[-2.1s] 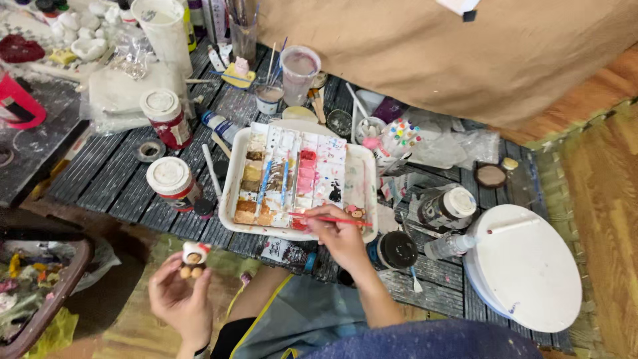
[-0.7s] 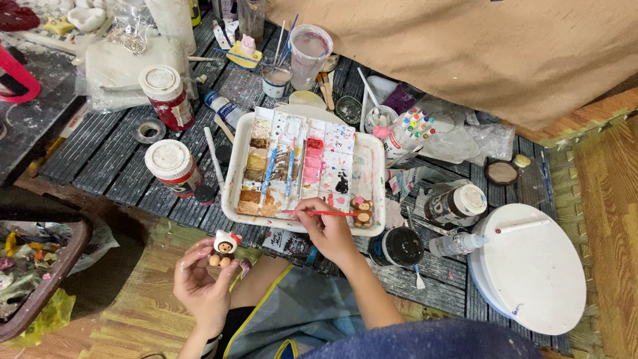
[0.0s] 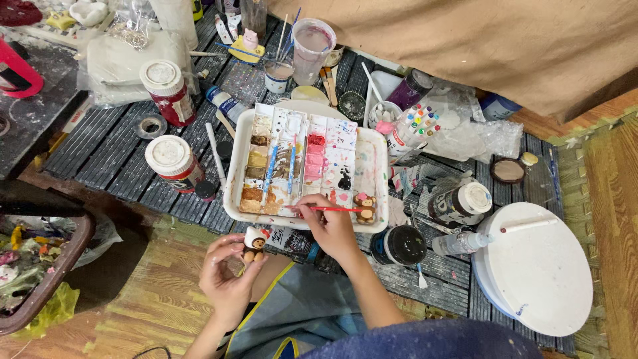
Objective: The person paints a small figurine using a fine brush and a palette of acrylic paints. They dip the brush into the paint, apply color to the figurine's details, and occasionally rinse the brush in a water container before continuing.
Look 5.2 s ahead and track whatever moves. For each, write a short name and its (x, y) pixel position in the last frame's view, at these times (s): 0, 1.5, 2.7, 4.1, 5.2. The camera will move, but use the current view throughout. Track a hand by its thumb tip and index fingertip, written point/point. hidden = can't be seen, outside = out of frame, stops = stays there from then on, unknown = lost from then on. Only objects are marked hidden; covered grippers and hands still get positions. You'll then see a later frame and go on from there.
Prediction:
small white-hooded figurine keychain: (254, 243) (315, 254) (315, 254) (314, 253) (298, 253)
red fine paintbrush: (329, 208) (390, 297) (387, 292) (386, 289) (357, 291)
left hand: (264, 258)/(240, 247) (313, 269)/(306, 264) (314, 270)/(306, 267) (313, 268)/(304, 265) (304, 271)/(285, 252)
right hand: (303, 208)/(303, 204) (355, 274)/(358, 275) (349, 271)/(351, 270) (349, 270)/(351, 268) (345, 251)/(342, 247)

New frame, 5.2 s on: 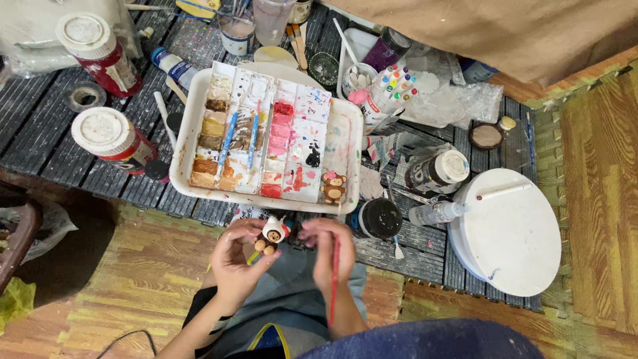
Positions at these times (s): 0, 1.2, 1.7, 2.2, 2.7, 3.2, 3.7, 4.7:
small white-hooded figurine keychain: (271, 235) (290, 243) (295, 239) (291, 240) (256, 278) (234, 251) (246, 244) (258, 243)
red fine paintbrush: (335, 271) (351, 277) (362, 249) (357, 243) (330, 269) (341, 273) stops
left hand: (278, 253)/(256, 235) (271, 240)/(289, 236) (276, 234)/(304, 254) (275, 242)/(301, 247) (239, 286)/(263, 280) (219, 261)/(246, 255) (238, 254)/(252, 243) (252, 254)/(259, 236)
right hand: (321, 231)/(318, 226) (319, 236)/(333, 236) (322, 210)/(340, 209) (322, 206)/(336, 206) (307, 233)/(307, 223) (324, 259)/(324, 255) (323, 257)/(327, 255) (320, 256)/(325, 254)

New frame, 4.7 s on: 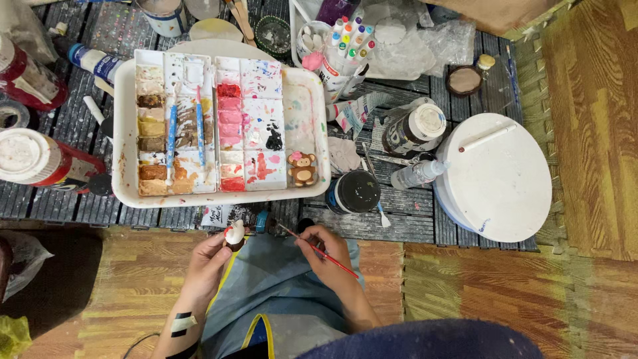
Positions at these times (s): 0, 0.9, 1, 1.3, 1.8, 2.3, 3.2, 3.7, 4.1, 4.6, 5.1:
small white-hooded figurine keychain: (234, 237) (232, 236) (237, 237) (250, 237) (257, 237) (258, 237) (256, 238) (257, 240) (258, 241) (267, 246) (274, 283)
red fine paintbrush: (320, 252) (339, 256) (340, 257) (332, 266) (323, 266) (326, 266) (332, 266) (327, 270) (327, 270) (361, 259) (319, 254)
left hand: (230, 250)/(235, 230) (226, 249)/(237, 232) (230, 250)/(242, 233) (242, 249)/(258, 232) (249, 248)/(264, 233) (249, 249)/(266, 236) (242, 248)/(265, 236) (236, 250)/(271, 245) (237, 250)/(272, 245) (258, 261)/(273, 242) (269, 303)/(275, 271)
right hand: (297, 242)/(302, 239) (322, 251)/(323, 244) (326, 254)/(325, 249) (316, 264)/(316, 260) (305, 262)/(305, 257) (309, 261)/(309, 256) (314, 261)/(314, 257) (309, 266)/(309, 263) (312, 266)/(311, 262) (349, 251)/(345, 249) (291, 266)/(300, 254)

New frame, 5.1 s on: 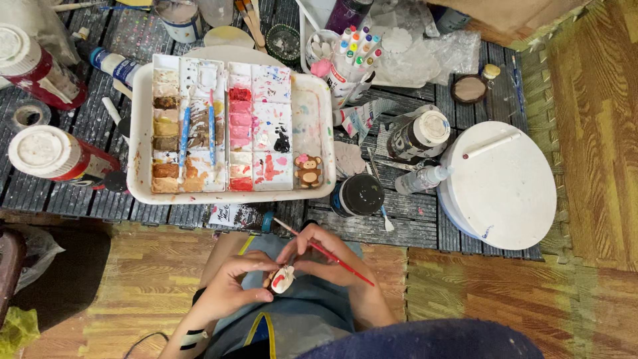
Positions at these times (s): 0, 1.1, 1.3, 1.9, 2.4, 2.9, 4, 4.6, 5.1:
small white-hooded figurine keychain: (279, 280) (292, 239) (322, 241) (458, 176) (430, 133) (425, 126) (437, 129) stops
red fine paintbrush: (324, 252) (365, 236) (384, 246) (529, 180) (490, 123) (482, 118) (410, 244) (308, 254) (305, 251)
paint tube with blue neck: (239, 216) (239, 216) (239, 216) (239, 216) (239, 216) (239, 216) (239, 216) (233, 221) (244, 230)
small black tube cap: (308, 225) (308, 225) (308, 225) (308, 225) (308, 225) (308, 225) (308, 225) (303, 229) (290, 233)
left hand: (274, 300)/(280, 269) (289, 249)/(279, 228) (312, 256)/(312, 225) (360, 201)/(365, 173) (301, 201)/(296, 172) (257, 202)/(244, 183) (251, 234)/(245, 230) (256, 234)/(261, 213) (255, 243)/(254, 216)
right hand: (296, 264)/(305, 252) (329, 230)/(346, 223) (348, 238)/(365, 234) (486, 159)/(514, 152) (458, 110)/(477, 101) (451, 105)/(471, 96) (402, 210)/(408, 203) (293, 239)/(305, 238) (285, 243)/(302, 234)

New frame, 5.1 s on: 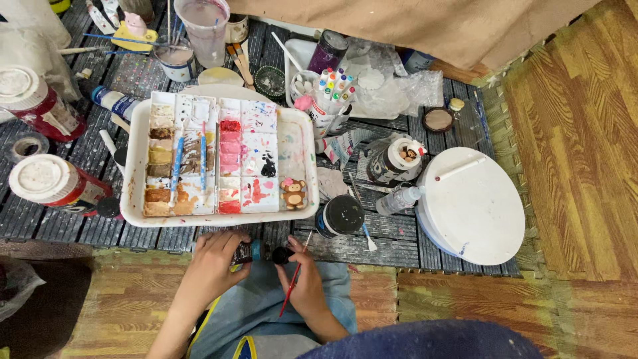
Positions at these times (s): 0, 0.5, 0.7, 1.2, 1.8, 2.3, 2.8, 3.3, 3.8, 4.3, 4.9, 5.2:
red fine paintbrush: (296, 273) (297, 286) (311, 285) (321, 287) (317, 281) (309, 277) (312, 280) (300, 277) (328, 245) (361, 210) (319, 179) (321, 181)
paint tube with blue neck: (237, 251) (246, 269) (253, 276) (262, 278) (267, 269) (254, 257) (253, 259) (251, 258) (183, 243) (168, 238) stops
small black tube cap: (281, 255) (280, 265) (285, 271) (291, 275) (295, 270) (284, 265) (289, 264) (284, 260) (223, 240) (213, 233) stops
left hand: (247, 267)/(246, 240) (252, 284)/(254, 257) (260, 291)/(264, 262) (271, 294)/(269, 267) (273, 284)/(267, 268) (262, 274)/(263, 260) (259, 276)/(268, 262) (261, 270)/(263, 258) (205, 259)/(208, 236) (235, 260)/(237, 248) (270, 252)/(267, 235) (269, 250)/(267, 231)
right hand: (277, 266)/(293, 257) (278, 278)/(293, 271) (282, 283)/(305, 270) (291, 289)/(316, 275) (289, 291)/(311, 271) (278, 280)/(305, 271) (290, 272)/(311, 264) (279, 271)/(300, 264) (314, 222)/(318, 214) (335, 202)/(334, 203) (298, 177)/(303, 177) (300, 178)/(305, 173)

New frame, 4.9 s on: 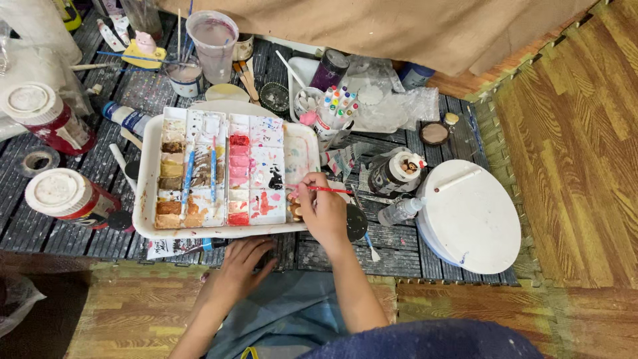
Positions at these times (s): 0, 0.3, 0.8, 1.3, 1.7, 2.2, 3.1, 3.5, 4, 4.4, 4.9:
red fine paintbrush: (321, 188) (323, 190) (320, 189) (320, 190) (321, 191) (324, 186) (321, 206) (290, 232) (267, 215) (229, 203) (235, 211)
small clear spray bottle: (400, 211) (400, 211) (400, 211) (400, 211) (400, 211) (400, 211) (400, 211) (400, 211) (400, 211) (400, 208) (356, 187)
left hand: (273, 261)/(271, 244) (272, 259)/(270, 240) (271, 258)/(269, 240) (270, 259)/(268, 241) (271, 258)/(269, 240) (271, 258)/(270, 240) (273, 264)/(273, 250) (289, 265)/(295, 247) (261, 230)/(263, 213) (213, 220)/(209, 207) (227, 221)/(225, 211)
right hand: (301, 186)/(306, 186) (303, 188)/(308, 182) (300, 188)/(307, 186) (299, 192)/(306, 187) (301, 190)/(299, 184) (302, 181)/(311, 189) (308, 197)/(307, 191) (292, 244)/(287, 217) (335, 230)/(339, 210) (385, 210)/(421, 197) (355, 203)/(348, 169)

